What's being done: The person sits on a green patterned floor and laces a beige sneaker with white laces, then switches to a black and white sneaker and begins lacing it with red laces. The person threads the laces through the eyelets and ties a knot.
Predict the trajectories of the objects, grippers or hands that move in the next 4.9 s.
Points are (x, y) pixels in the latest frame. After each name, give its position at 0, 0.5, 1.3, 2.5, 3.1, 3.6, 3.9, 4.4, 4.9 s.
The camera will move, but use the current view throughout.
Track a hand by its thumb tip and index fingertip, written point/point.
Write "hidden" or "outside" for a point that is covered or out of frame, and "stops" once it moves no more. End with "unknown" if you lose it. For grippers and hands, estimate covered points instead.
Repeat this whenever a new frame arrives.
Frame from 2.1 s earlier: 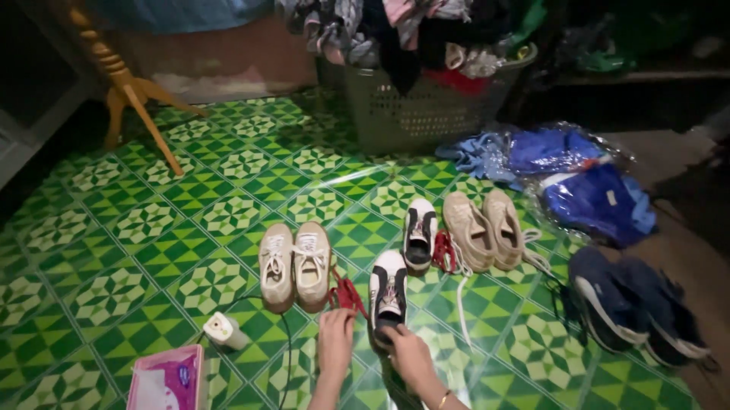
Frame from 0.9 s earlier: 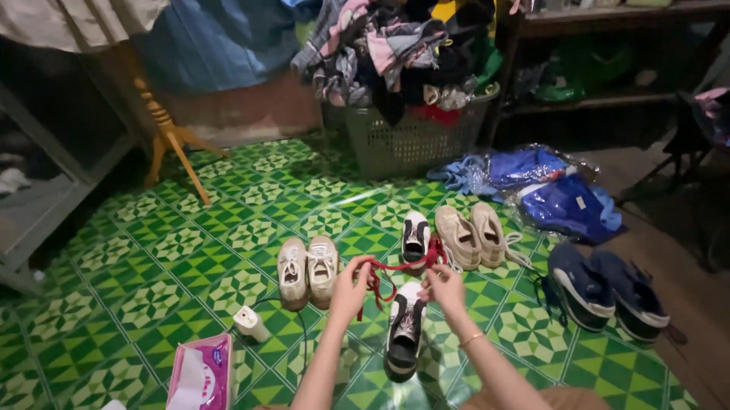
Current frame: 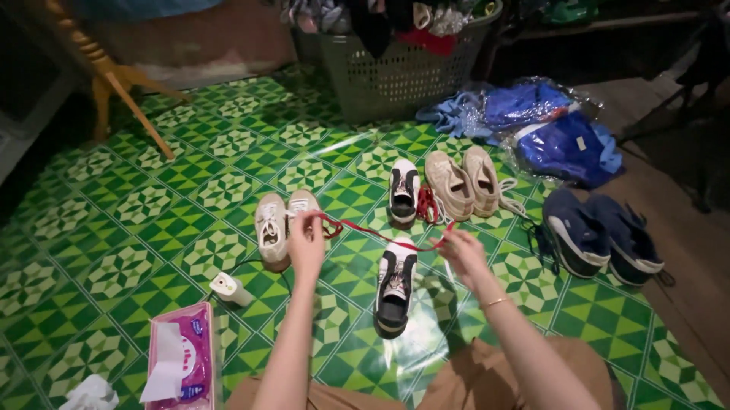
black and white sneaker: (395, 288) (395, 288) (395, 288) (406, 292) stops
red shoelace: (359, 229) (334, 253) (337, 249) (344, 246) (346, 247) (347, 248) (347, 250) (349, 250) (385, 263)
left hand: (317, 221)/(317, 216) (383, 256)/(384, 254) (381, 254)/(379, 252) (396, 264)/(392, 265) (400, 265)/(397, 265) (402, 267)/(399, 268) (403, 267)/(402, 265) (378, 263)/(371, 261) (300, 260)/(294, 251)
right hand: (445, 234)/(444, 231) (384, 274)/(385, 268) (406, 248)/(404, 247) (409, 265)/(410, 262) (413, 268)/(410, 265) (413, 268)/(410, 265) (416, 268)/(413, 269) (453, 241)/(452, 243) (608, 215)/(600, 213)

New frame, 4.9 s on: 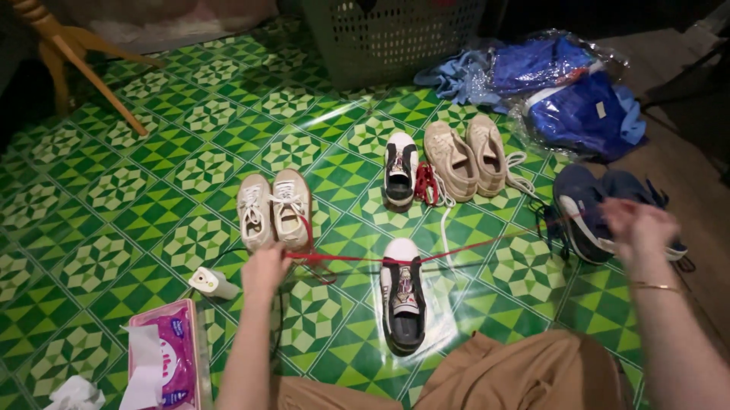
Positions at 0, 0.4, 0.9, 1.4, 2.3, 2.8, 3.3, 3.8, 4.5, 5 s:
red shoelace: (382, 261) (391, 265) (390, 253) (425, 224) (390, 249) (390, 250) (393, 247) (396, 246) (397, 248) (429, 249)
left hand: (288, 260)/(282, 250) (325, 226)/(330, 215) (329, 249)/(335, 241) (332, 275)/(335, 272) (373, 263)/(372, 276) (391, 260)/(391, 258) (396, 258)/(393, 251) (401, 260)/(391, 247) (407, 266)/(387, 249) (423, 236)/(404, 212)
right hand: (637, 202)/(627, 200) (489, 223)/(490, 193) (437, 214)/(434, 211) (446, 174)/(450, 170) (408, 258)/(411, 257) (407, 274)/(409, 264) (404, 273)/(408, 263) (408, 266)/(411, 259) (426, 254)/(419, 238) (416, 177)/(420, 172)

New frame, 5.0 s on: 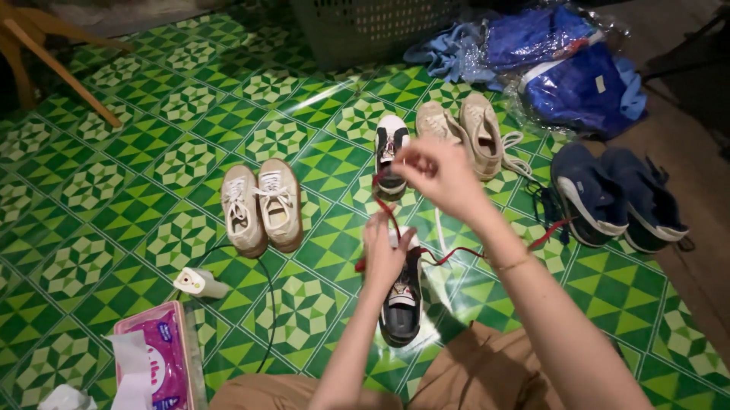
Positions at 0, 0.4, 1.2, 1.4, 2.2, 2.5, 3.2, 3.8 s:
red shoelace: (416, 248) (410, 248) (401, 260) (391, 260) (392, 263) (389, 256) (411, 257) (407, 260)
left hand: (411, 231)/(390, 207) (381, 190)/(389, 186) (410, 191)/(407, 175) (395, 194)/(391, 174) (388, 201)/(389, 187) (393, 203)/(390, 187) (393, 208)/(389, 196) (399, 213)/(401, 197)
right hand: (401, 172)/(405, 166) (533, 222)/(546, 223) (404, 215)/(401, 207) (407, 207)/(408, 199) (403, 233)/(389, 241) (408, 234)/(395, 252) (412, 214)/(410, 206) (410, 220)/(409, 212)

